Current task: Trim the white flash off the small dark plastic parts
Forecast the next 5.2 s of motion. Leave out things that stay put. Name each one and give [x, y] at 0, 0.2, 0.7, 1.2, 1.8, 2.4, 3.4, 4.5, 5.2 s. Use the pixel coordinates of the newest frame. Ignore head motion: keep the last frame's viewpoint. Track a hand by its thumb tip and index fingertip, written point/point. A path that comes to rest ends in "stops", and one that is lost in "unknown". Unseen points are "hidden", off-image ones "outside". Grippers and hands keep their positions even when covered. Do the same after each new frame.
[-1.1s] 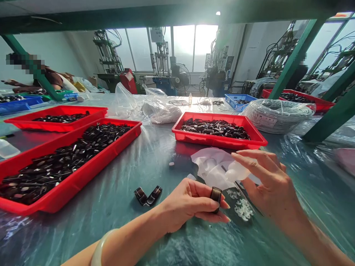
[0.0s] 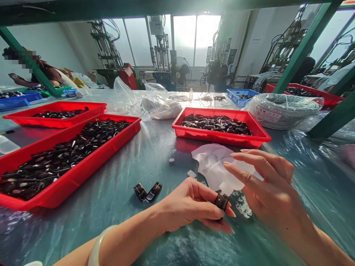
left hand: [227, 214]/[238, 214] [227, 216]/[238, 215] [228, 216]/[239, 215] [229, 218]/[240, 219] [227, 211]/[240, 222] [234, 225]/[226, 202] [235, 219]/[218, 205] [236, 221]/[218, 206] [237, 220]/[218, 206]
right hand: [244, 171]/[226, 168] [245, 171]/[227, 168] [245, 172]/[228, 170] [246, 172]/[230, 171] [250, 171]/[230, 171] [253, 170]/[232, 168] [247, 171]/[231, 167] stops

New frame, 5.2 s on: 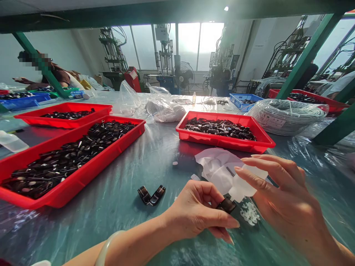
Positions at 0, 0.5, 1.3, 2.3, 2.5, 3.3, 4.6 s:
translucent white squeeze bottle: [246, 183] [247, 184] [247, 184] [270, 165] stops
small dark plastic shell: [226, 206] [226, 206] [227, 205] [219, 194] [215, 190] [202, 174] [217, 196]
small white plastic insert: hidden hidden hidden hidden hidden [192, 222] [220, 188]
left hand: [244, 227]/[224, 211] [242, 224]/[223, 209] [243, 226]/[225, 211] [239, 212]/[220, 201] [234, 203]/[217, 194] [219, 183]/[212, 180] [231, 208]/[229, 204]
right hand: [254, 177]/[237, 172] [257, 177]/[239, 174] [256, 177]/[236, 172] [257, 166]/[268, 163] unknown

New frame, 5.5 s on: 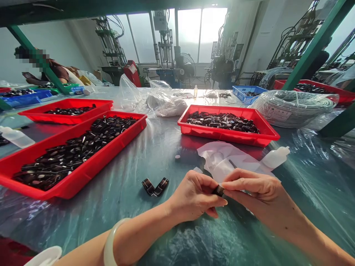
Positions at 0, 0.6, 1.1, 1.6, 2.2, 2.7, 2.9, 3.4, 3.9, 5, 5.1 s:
small dark plastic shell: [219, 191] [217, 181] [217, 181] [217, 181] [219, 183] [228, 192] [227, 192] [223, 186] [221, 188] hidden hidden
left hand: [234, 203]/[228, 203] [234, 191]/[227, 189] [210, 160]/[226, 184] [214, 161]/[226, 184] [226, 179]/[228, 187] [238, 199]/[239, 204] [237, 199]/[238, 205] [229, 193]/[232, 200] [225, 195]/[226, 204] [210, 151]/[207, 150] [195, 170]/[193, 173]
right hand: [225, 189]/[219, 197] [247, 192]/[249, 203] [250, 198]/[252, 208] [244, 194]/[246, 204] [243, 192]/[245, 202] [236, 183]/[237, 193] [236, 183]/[241, 196] [232, 184]/[227, 188] [231, 186]/[225, 195] [228, 182]/[216, 176] [227, 184]/[216, 181]

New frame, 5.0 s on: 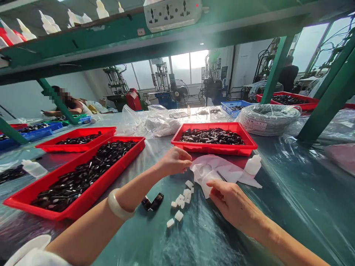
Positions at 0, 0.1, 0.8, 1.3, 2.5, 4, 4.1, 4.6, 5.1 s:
translucent white squeeze bottle: [252, 166] [252, 166] [252, 166] [252, 166] [251, 166] [217, 181] [218, 181] [218, 183] [219, 185]
small dark plastic shell: [157, 201] [157, 201] [173, 193] [203, 183] [200, 186] [210, 199] stops
left hand: [196, 166]/[195, 165] [185, 184]/[184, 186] [181, 191]/[180, 190] [208, 177]/[206, 177] [208, 188]/[212, 189] [214, 206]/[219, 215] [214, 208]/[219, 215] [215, 206]/[220, 212] [215, 207]/[220, 215]
right hand: [213, 193]/[205, 188] [212, 194]/[204, 192] [206, 202]/[201, 200] [202, 194]/[202, 204] [241, 163]/[246, 159] [226, 175]/[213, 174] [226, 175]/[213, 175] [225, 176]/[214, 177] [228, 177]/[214, 179]

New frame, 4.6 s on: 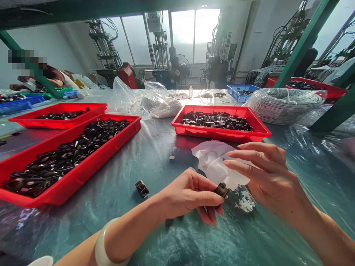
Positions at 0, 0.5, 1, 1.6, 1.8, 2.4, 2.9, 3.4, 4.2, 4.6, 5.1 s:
translucent white squeeze bottle: [236, 174] [238, 177] [239, 175] [235, 172] [234, 172] [235, 174] [235, 176] [237, 177] [262, 147] [270, 150] [267, 156]
small dark plastic shell: [221, 191] [221, 192] [223, 194] [220, 192] [220, 192] [219, 192] [219, 192] [220, 193] [218, 192] [217, 193] [214, 183]
left hand: [228, 200]/[231, 206] [228, 201]/[232, 210] [227, 202]/[232, 196] [235, 207]/[219, 195] [235, 205]/[219, 195] [231, 206]/[217, 193] [230, 208]/[218, 195] [229, 210]/[219, 197] [230, 209]/[218, 195] [230, 206]/[216, 194] [230, 197]/[215, 188]
right hand: [242, 165]/[227, 166] [244, 166]/[227, 168] [245, 165]/[228, 166] [245, 164]/[227, 161] [245, 165]/[227, 162] [251, 167]/[227, 165] [247, 166]/[228, 166] [243, 167]/[228, 168] [245, 153]/[248, 144] [252, 153]/[258, 150] [262, 143]/[282, 132]

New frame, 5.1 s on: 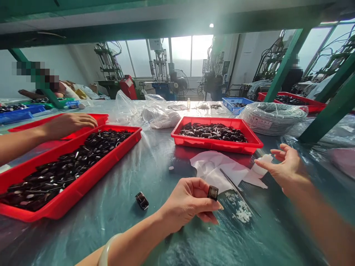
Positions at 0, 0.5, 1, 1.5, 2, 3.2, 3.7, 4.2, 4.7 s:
small dark plastic shell: [213, 193] [193, 168] [205, 186] [207, 188] [208, 188] [211, 197] stops
small white plastic insert: hidden hidden hidden [193, 221] [215, 193] [212, 188] [212, 191] hidden hidden
left hand: [228, 207]/[215, 198] [206, 174]/[200, 171] [214, 193]/[213, 188] [213, 197]/[214, 191] [217, 196]/[216, 192] [222, 206]/[220, 203] [224, 209]/[221, 206] [220, 208]/[220, 205] [223, 208]/[218, 202]
right hand: [256, 154]/[274, 144] [194, 230]/[180, 228] [200, 226]/[191, 234] [203, 229]/[201, 246] [217, 197]/[216, 199] [215, 195]/[209, 193] [216, 195]/[210, 198] [215, 196]/[211, 199] [236, 197]/[238, 207]

